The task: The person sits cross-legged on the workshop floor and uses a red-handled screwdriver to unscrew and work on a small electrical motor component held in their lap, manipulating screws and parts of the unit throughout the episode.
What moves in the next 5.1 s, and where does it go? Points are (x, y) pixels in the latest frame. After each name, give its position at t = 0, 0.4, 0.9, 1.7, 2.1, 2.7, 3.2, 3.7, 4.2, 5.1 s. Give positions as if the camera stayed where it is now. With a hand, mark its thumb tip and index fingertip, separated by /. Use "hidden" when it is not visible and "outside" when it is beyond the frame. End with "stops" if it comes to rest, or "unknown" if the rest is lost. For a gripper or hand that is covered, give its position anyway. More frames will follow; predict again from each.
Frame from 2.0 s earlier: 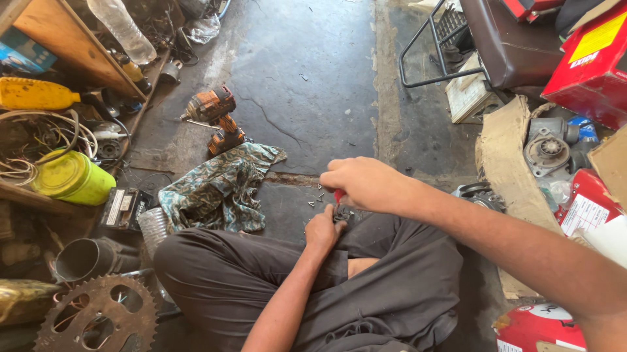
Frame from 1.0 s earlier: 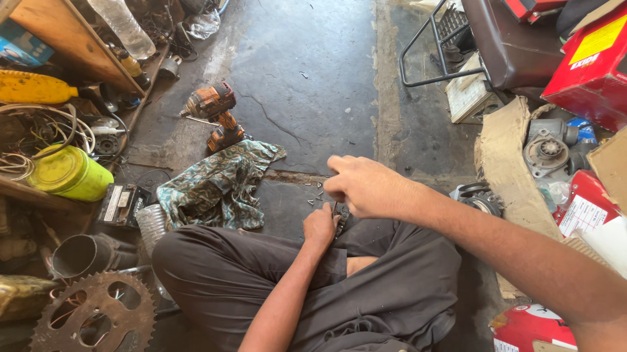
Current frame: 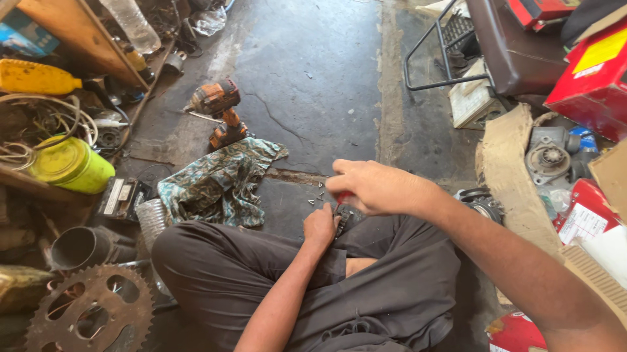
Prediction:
red-handled screwdriver: (343, 198) (345, 198) (342, 198) (338, 192) (347, 191) (346, 190) (347, 193) (347, 192) (355, 189) (347, 193)
right hand: (341, 200)/(341, 192) (338, 188)/(350, 171) (348, 207)/(336, 184) (335, 193)/(329, 177) (336, 186)/(350, 171) (335, 185)/(352, 165) (342, 196)/(352, 176) (349, 197)/(339, 179) (351, 197)/(343, 187) (356, 163)/(344, 183)

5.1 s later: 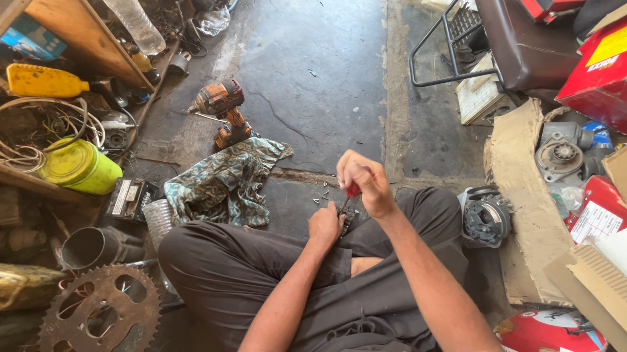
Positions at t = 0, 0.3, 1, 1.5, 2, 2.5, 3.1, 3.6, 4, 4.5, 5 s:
right hand: (360, 162)/(348, 182) (353, 171)/(370, 172) (344, 175)/(351, 157) (370, 163)/(366, 164) (369, 162)/(356, 168) (381, 152)/(365, 163) (374, 166)/(357, 173) (379, 151)/(357, 167) (377, 144)/(352, 172) (375, 148)/(353, 172) (357, 157)/(343, 166)

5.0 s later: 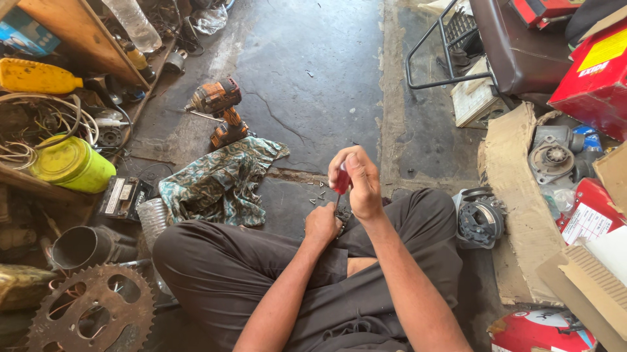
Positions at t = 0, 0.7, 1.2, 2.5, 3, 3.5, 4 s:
red-handled screwdriver: (341, 188) (350, 191) (356, 190) (353, 188) (349, 190) (369, 182) (410, 179)
left hand: (335, 218)/(332, 211) (334, 217)/(331, 212) (334, 215)/(330, 212) (333, 215)/(329, 212) (333, 215)/(330, 212) (338, 216)/(330, 213) (317, 199)/(310, 200)
right hand: (354, 158)/(340, 166) (373, 165)/(338, 175) (388, 167)/(358, 171) (351, 167)/(369, 172) (340, 187)/(339, 171) (378, 173)/(391, 150) (435, 171)/(461, 159)

